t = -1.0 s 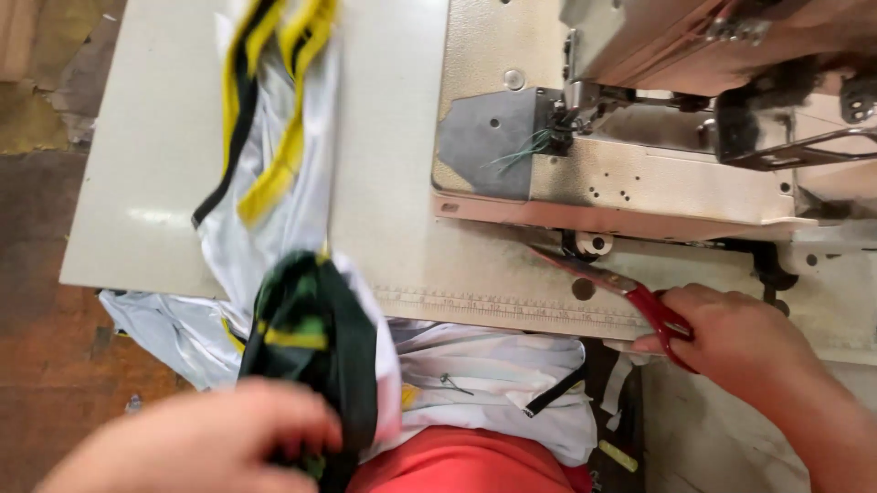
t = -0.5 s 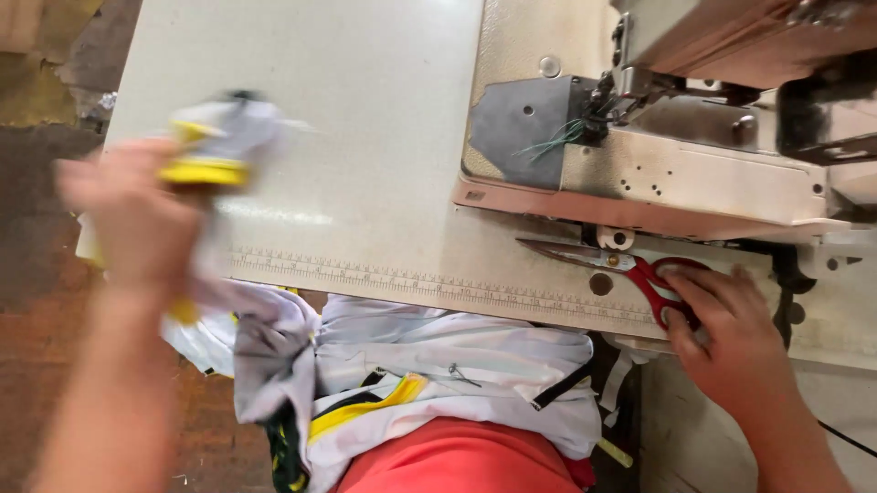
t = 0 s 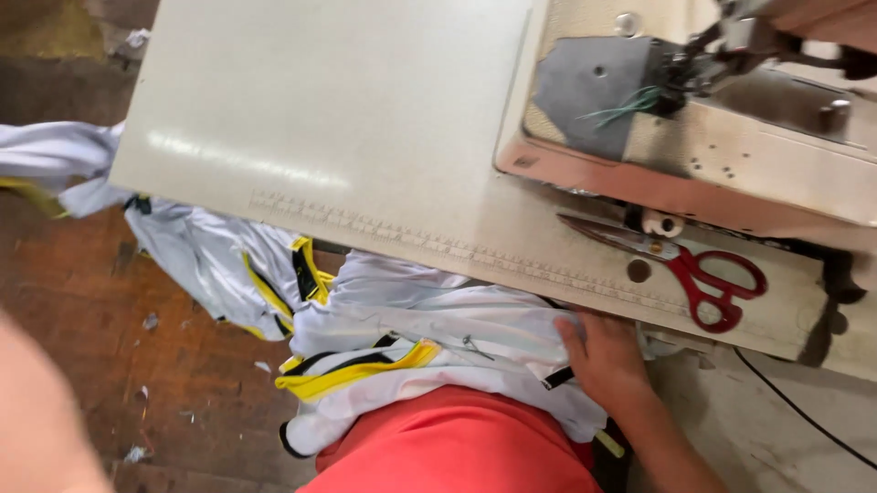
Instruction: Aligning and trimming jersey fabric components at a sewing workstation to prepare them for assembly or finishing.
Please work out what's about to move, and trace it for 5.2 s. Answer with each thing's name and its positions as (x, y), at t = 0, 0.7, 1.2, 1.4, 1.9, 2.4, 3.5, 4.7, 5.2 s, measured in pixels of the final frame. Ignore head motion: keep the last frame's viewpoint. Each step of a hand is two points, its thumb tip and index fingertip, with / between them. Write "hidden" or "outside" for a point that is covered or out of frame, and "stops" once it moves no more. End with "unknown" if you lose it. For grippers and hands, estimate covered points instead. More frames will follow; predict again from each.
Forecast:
white jersey with green and yellow trim: (438, 304) (449, 305) (377, 288) (253, 222) (381, 69) (432, 117) (469, 90) (507, 139) (517, 106)
left hand: (64, 143)/(25, 135) (358, 296)/(348, 283) (191, 231)/(198, 207) (145, 208)/(167, 173) (459, 291)/(468, 213) (456, 45)/outside (510, 256)/(501, 247) (414, 188)/(425, 174) (440, 108)/(460, 68)
right hand: (563, 324)/(571, 297) (570, 375)/(574, 374) (799, 404)/(789, 390) (534, 259)/(533, 270) (556, 221)/(595, 106) (507, 307)/(536, 299) (537, 302)/(544, 281) (756, 343)/(722, 331) (747, 261)/(731, 247)

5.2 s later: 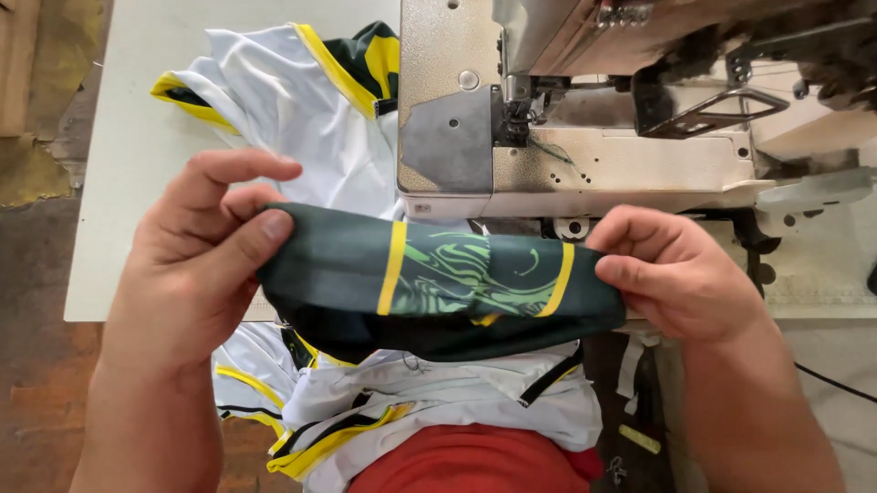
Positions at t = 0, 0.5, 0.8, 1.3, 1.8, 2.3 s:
white jersey with green and yellow trim: (359, 199) (359, 212) (364, 218) (368, 229) (405, 191) (423, 193)
left hand: (281, 224)/(292, 188) (359, 291)/(315, 283) (381, 335)/(358, 342) (457, 99)/(433, 92) (486, 61)/(487, 59) (492, 60)/(501, 52)
right hand: (603, 271)/(593, 259) (598, 264)/(598, 243) (604, 262)/(608, 265) (491, 327)/(492, 319) (524, 292)/(525, 283) (546, 292)/(544, 288)

